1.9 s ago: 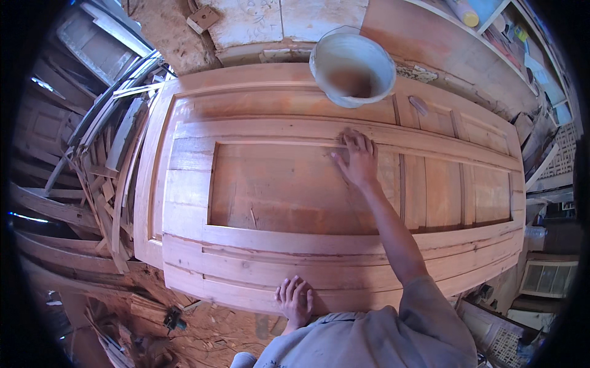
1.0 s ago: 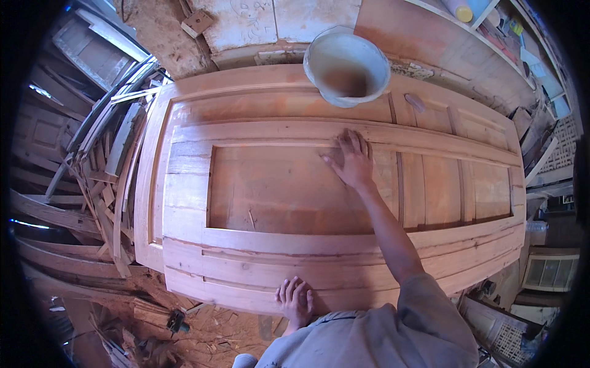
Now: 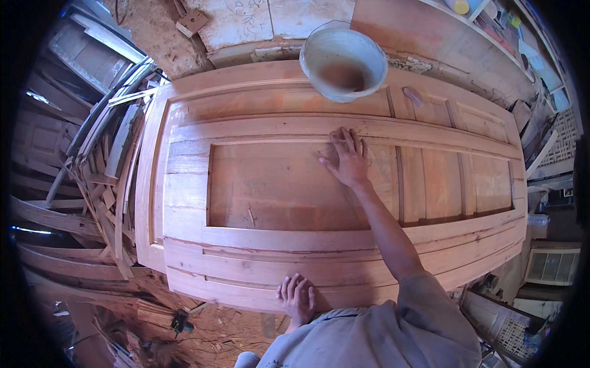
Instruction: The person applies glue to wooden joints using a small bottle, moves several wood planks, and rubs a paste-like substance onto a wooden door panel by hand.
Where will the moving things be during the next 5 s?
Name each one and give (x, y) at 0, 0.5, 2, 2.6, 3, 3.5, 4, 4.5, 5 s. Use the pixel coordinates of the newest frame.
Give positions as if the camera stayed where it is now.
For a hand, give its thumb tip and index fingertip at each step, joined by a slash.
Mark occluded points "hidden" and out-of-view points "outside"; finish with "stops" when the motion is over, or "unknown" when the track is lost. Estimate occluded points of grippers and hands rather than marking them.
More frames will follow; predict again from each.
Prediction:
right hand: (324, 160)/(334, 134) (329, 155)/(349, 127) (316, 158)/(329, 127) (333, 152)/(355, 122) (321, 153)/(348, 121) (321, 155)/(351, 125) (298, 159)/(313, 126) (338, 153)/(368, 124) (312, 147)/(341, 121)

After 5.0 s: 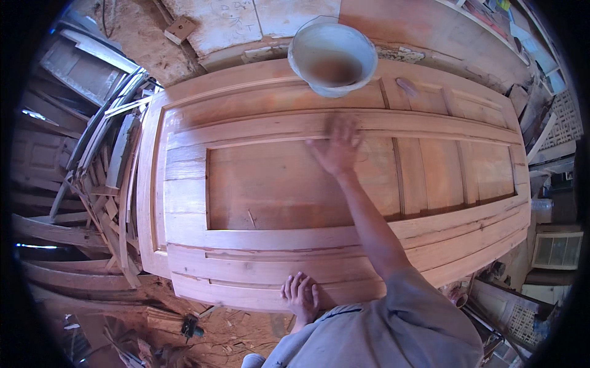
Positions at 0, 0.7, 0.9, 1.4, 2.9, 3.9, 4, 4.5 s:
left hand: (314, 287)/(308, 279) (314, 287)/(307, 278) (315, 286)/(308, 279) (314, 287)/(308, 279) (414, 282)/(413, 274) (507, 254)/(508, 249) (507, 254)/(508, 248) (505, 248)/(503, 244)
right hand: (310, 144)/(338, 116) (326, 152)/(344, 122) (353, 145)/(380, 119) (284, 173)/(291, 148) (453, 303)/(461, 300) (487, 279)/(484, 279) (489, 275)/(487, 275) (516, 222)/(516, 225)

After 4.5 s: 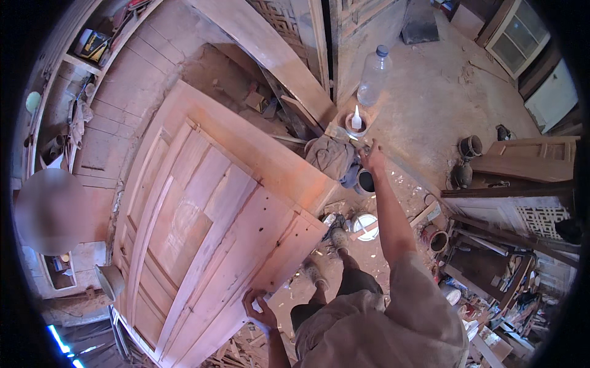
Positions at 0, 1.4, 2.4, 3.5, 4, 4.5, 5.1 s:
small white glue bottle: hidden (348, 146) outside (183, 352) (140, 307) (131, 299) (132, 299)
left hand: (258, 299)/(253, 294) (261, 291)/(257, 289) outside/(228, 365) (171, 357)/(171, 353) (178, 367)/(178, 366) stops
right hand: (359, 148)/(368, 147) (358, 142)/(359, 142) (226, 367)/(225, 364) (180, 353)/(180, 350) (139, 310)/(141, 306) (130, 301)/(132, 297) (131, 301)/(134, 297)

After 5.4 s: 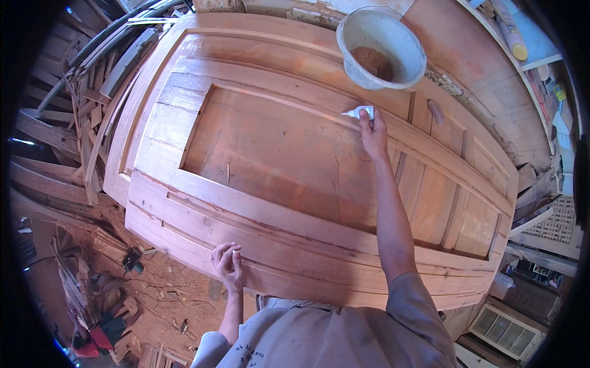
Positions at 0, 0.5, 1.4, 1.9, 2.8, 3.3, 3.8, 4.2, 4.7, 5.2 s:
small white glue bottle: (362, 112) (362, 112) (363, 113) (364, 113) (366, 116) (367, 116) (369, 116) (371, 118) stops
right hand: (362, 112)/(363, 112) (362, 112)/(362, 114) (363, 112)/(365, 113) (364, 113)/(365, 115) (367, 114)/(367, 115) (367, 115)/(368, 115) (369, 116)/(371, 117) (371, 117)/(372, 117) (370, 117)/(370, 119) (375, 119)/(375, 119)

